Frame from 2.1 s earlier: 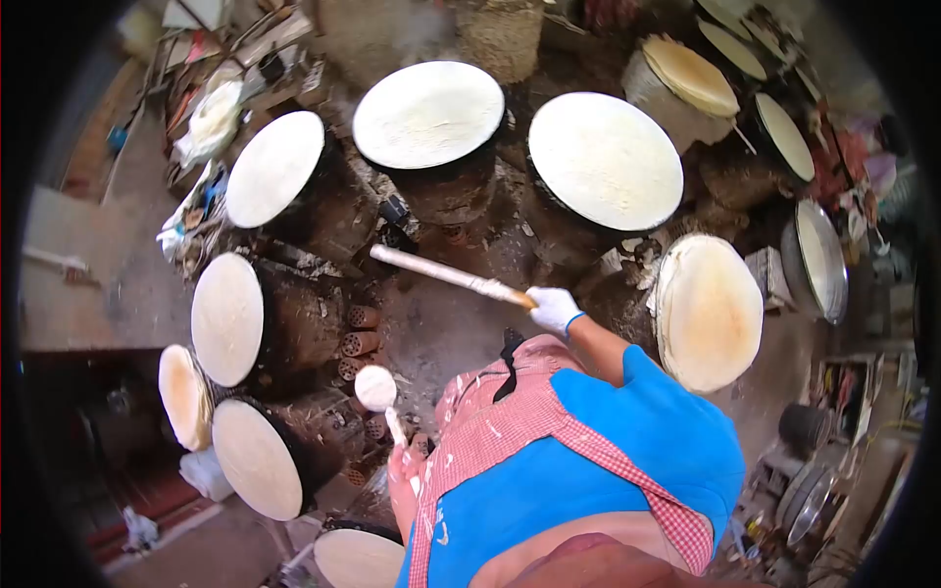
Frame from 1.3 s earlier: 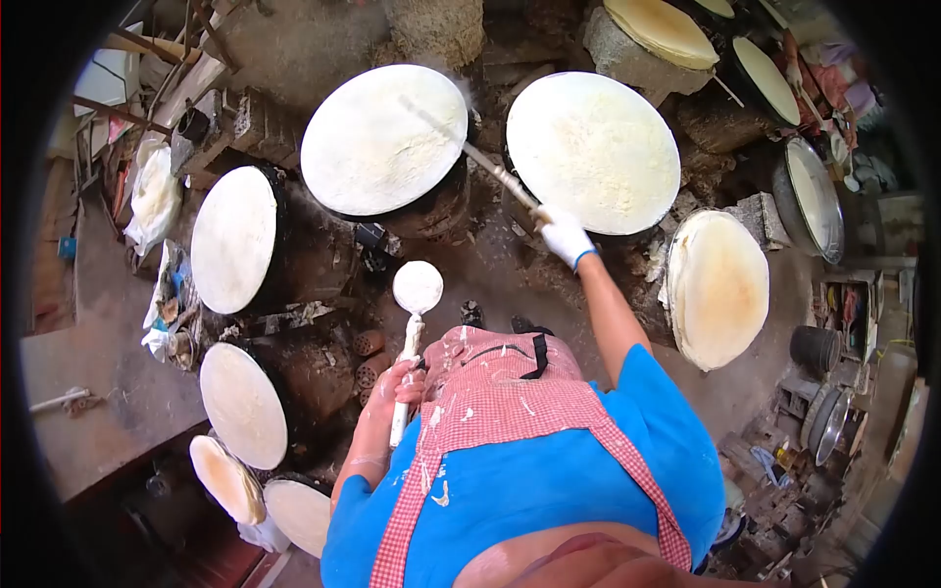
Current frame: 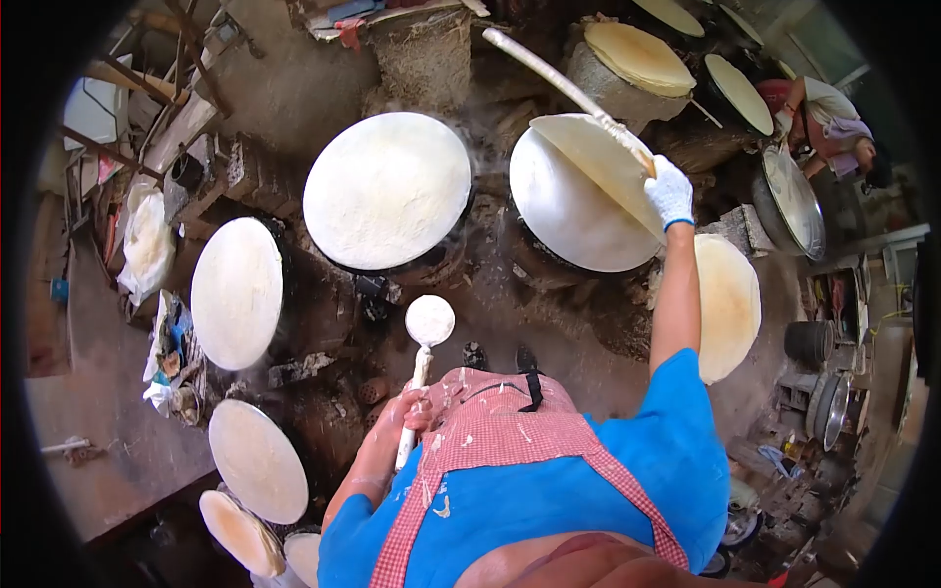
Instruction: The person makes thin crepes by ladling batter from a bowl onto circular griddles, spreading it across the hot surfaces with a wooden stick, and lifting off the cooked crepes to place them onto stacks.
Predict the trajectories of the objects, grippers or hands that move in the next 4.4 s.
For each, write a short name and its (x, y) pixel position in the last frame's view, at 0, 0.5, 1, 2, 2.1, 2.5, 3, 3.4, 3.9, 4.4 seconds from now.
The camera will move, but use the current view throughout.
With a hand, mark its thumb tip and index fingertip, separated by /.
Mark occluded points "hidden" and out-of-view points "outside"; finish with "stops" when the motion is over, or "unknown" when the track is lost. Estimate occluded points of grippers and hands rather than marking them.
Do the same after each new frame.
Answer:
metal ladle with batter-coated handle: (422, 360) (424, 346) (449, 344) (490, 419) (499, 458) (629, 559) (647, 523) outside outside outside
long flat wooden spreading stick: (576, 94) (674, 45) (834, 150) (648, 204) (521, 203) (516, 567) (632, 569) (631, 583) outside (539, 581)
thin round crepe: (600, 173) (652, 133) (746, 160) (710, 303) stops
left hand: (422, 390)/(420, 383) (425, 373)/(415, 385) (447, 374)/(441, 378) (514, 443)/(500, 431) (525, 463)/(505, 456) (645, 544)/(635, 545) (652, 513)/(653, 513) outside outside outside
right hand: (649, 174)/(651, 164) (717, 127)/(718, 118) (814, 197)/(817, 201) (662, 269)/(670, 264) (581, 252)/(581, 242) (534, 518)/(526, 511) (628, 569)/(615, 566) (630, 569)/(614, 566) outside (581, 527)/(575, 520)

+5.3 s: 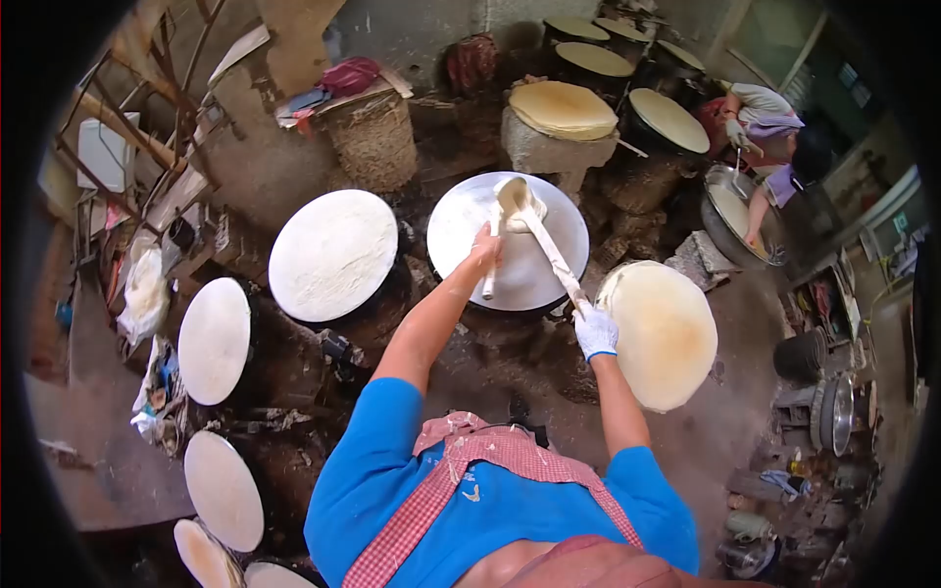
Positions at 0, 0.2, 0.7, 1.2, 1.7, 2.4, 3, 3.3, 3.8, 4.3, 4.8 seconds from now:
metal ladle with batter-coated handle: (496, 228) (486, 207) (448, 211) (421, 282) (426, 289) (427, 304) (409, 366) (395, 389) (389, 407) (360, 410) (325, 414)
long flat wooden spreading stick: (551, 253) (592, 226) (517, 202) (574, 229) (504, 235) (504, 227) (516, 252) (485, 236) (480, 258) (491, 310) (476, 309)
left hand: (507, 242)/(494, 223) (477, 234)/(483, 203) (442, 252)/(437, 216) (411, 330)/(406, 293) (423, 336)/(413, 301) (432, 352)/(415, 321) (433, 405)/(405, 383) (425, 426)/(395, 407) (417, 444)/(388, 424) (374, 443)/(356, 417) (331, 464)/(338, 432)
right hand: (578, 316)/(583, 304) (594, 296)/(598, 286) (542, 247)/(545, 244) (565, 273)/(567, 267) (532, 280)/(529, 276) (562, 248)/(554, 248) (587, 258)/(576, 259) (550, 235)/(539, 235) (556, 247)/(542, 245) (525, 361)/(531, 351) (500, 357)/(510, 349)

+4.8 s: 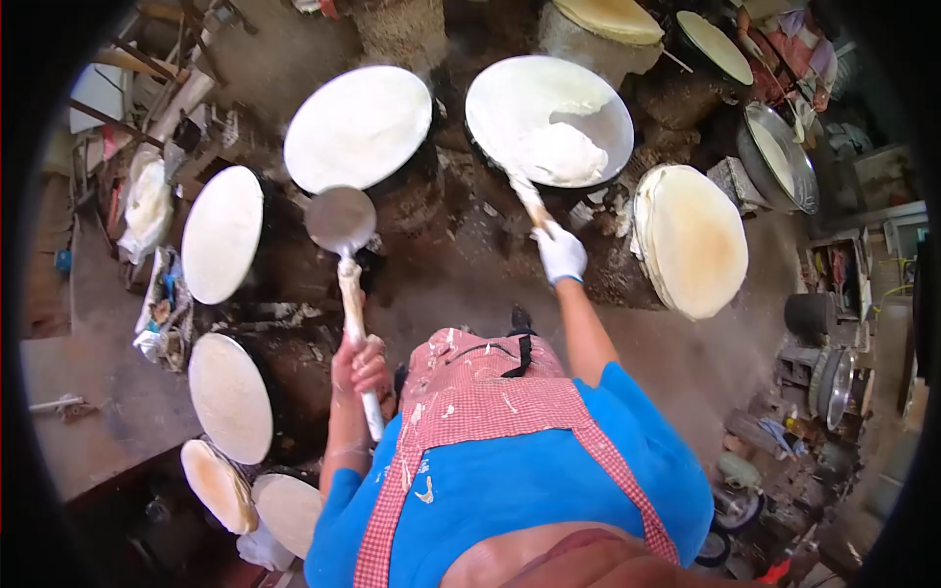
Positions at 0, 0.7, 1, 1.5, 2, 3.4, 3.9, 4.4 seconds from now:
metal ladle with batter-coated handle: (350, 282) (430, 259) (442, 256) (415, 270) (411, 236) (408, 251) (335, 347) (429, 461)
long flat wooden spreading stick: (519, 179) (582, 159) (609, 104) (627, 149) (601, 135) (476, 160) (370, 190) (321, 388)
left hand: (354, 341)/(363, 304) (418, 295)/(423, 295) (435, 292)/(428, 309) (411, 303)/(410, 317) (401, 263)/(395, 281) (399, 259)/(417, 248) (342, 354)/(343, 343) (438, 460)/(454, 463)
right hand: (542, 231)/(551, 225) (593, 202)/(595, 203) (618, 150)/(624, 152) (624, 193)/(624, 187) (611, 163)/(614, 161) (525, 243)/(536, 230) (451, 219)/(452, 212) (370, 344)/(372, 338)

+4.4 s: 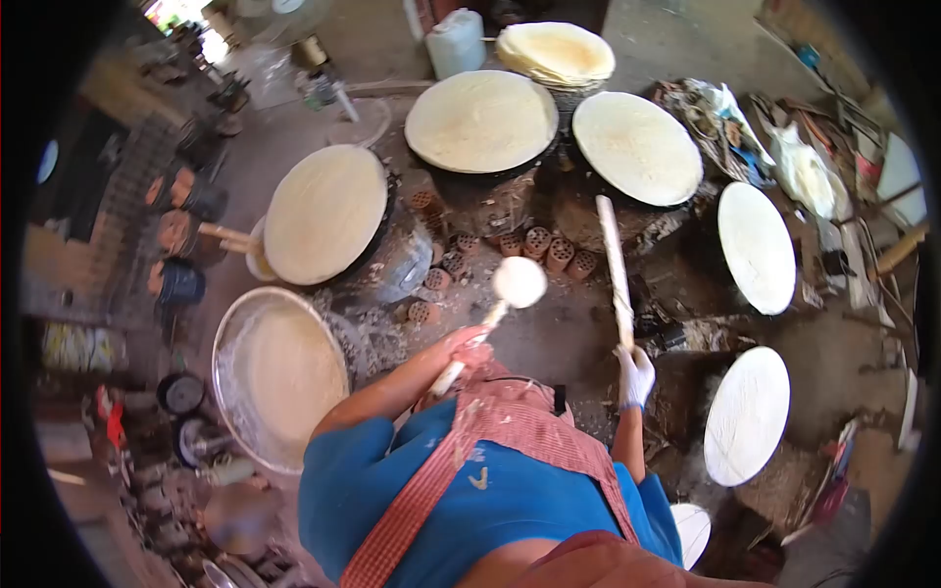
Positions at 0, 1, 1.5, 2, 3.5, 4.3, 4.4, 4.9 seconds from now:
metal ladle with batter-coated handle: (493, 318) (521, 255) (511, 249) (508, 213) (465, 209) (436, 278) (428, 280) (402, 271)
long flat wooden spreading stick: (617, 272) (614, 187) (590, 141) (666, 9) (703, 181) (432, 153) (408, 163) (400, 36)
thin round crepe: (637, 147) (637, 147) (637, 147) (671, 62) (556, 43) stops
thin round crepe: (481, 121) (481, 121) (481, 121) (481, 121) (481, 121) (481, 121) (481, 121) (482, 79)
left hand: (487, 326)/(476, 341) (498, 288)/(494, 310) (498, 257)/(501, 265) (496, 229)/(505, 227) (450, 230)/(467, 222) (430, 297)/(439, 296) (423, 292)/(429, 300) (397, 293)/(401, 302)
right hand: (622, 349)/(623, 350) (652, 252)/(660, 250) (659, 174)/(661, 171) (708, 41)/(712, 41) (679, 204)/(675, 216) (496, 183)/(499, 163) (472, 174)/(475, 156) (479, 41)/(482, 41)

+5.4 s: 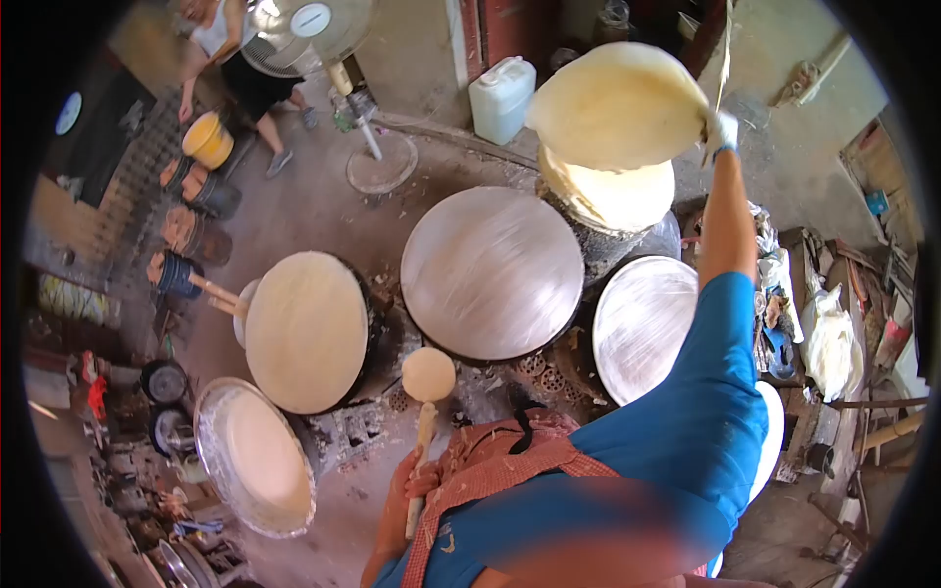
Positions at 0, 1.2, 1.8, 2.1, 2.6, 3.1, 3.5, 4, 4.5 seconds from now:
metal ladle with batter-coated handle: (426, 420) (275, 515) (295, 502) (268, 506) (128, 558) (215, 513) (338, 468) (483, 271) (429, 206)
long flat wooden spreading stick: (726, 56) (286, 365) (280, 479) (286, 476) (123, 460) (262, 470) (433, 442) (551, 321) (560, 274)
thin round crepe: (617, 106) (609, 167) stops
left hand: (414, 449)/(430, 433) (294, 534)/(288, 518) (297, 500)/(297, 499) (262, 500)/(267, 501) (147, 565)/(128, 554) (232, 532)/(226, 518) (331, 475)/(350, 470) (491, 294)/(481, 261) (439, 222)/(418, 180)
right hand: (699, 107)/(700, 118) (340, 371)/(345, 356) (283, 466)/(288, 453) (305, 480)/(313, 467) (178, 471)/(178, 460) (327, 504)/(327, 489) (502, 498)/(514, 487) (574, 399)/(583, 378) (573, 337)/(572, 326)

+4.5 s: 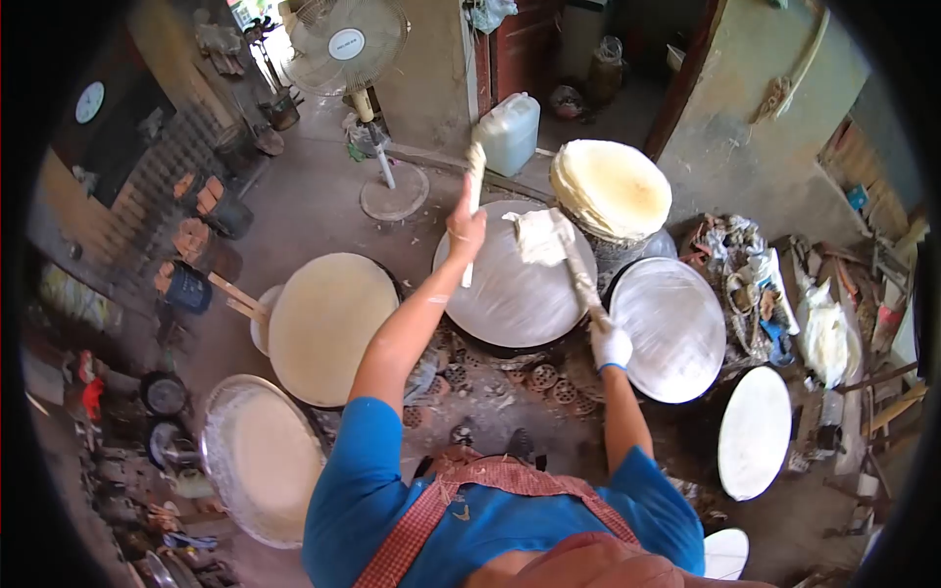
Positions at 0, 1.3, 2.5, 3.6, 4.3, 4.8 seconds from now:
metal ladle with batter-coated handle: (473, 198) (428, 334) (416, 378) (377, 441) (353, 448) (384, 438)
long flat wooden spreading stick: (578, 269) (534, 261) (511, 272) (595, 340) (477, 346) (557, 324)
left hand: (481, 213)/(466, 176) (420, 381)/(412, 348) (436, 421)/(412, 397) (380, 475)/(377, 457) (348, 491)/(363, 469) (374, 470)/(386, 472)
right hand: (592, 324)/(591, 316) (585, 304)/(577, 295) (586, 276)/(573, 278) (640, 402)/(636, 392) (495, 389)/(502, 384) (569, 375)/(571, 372)

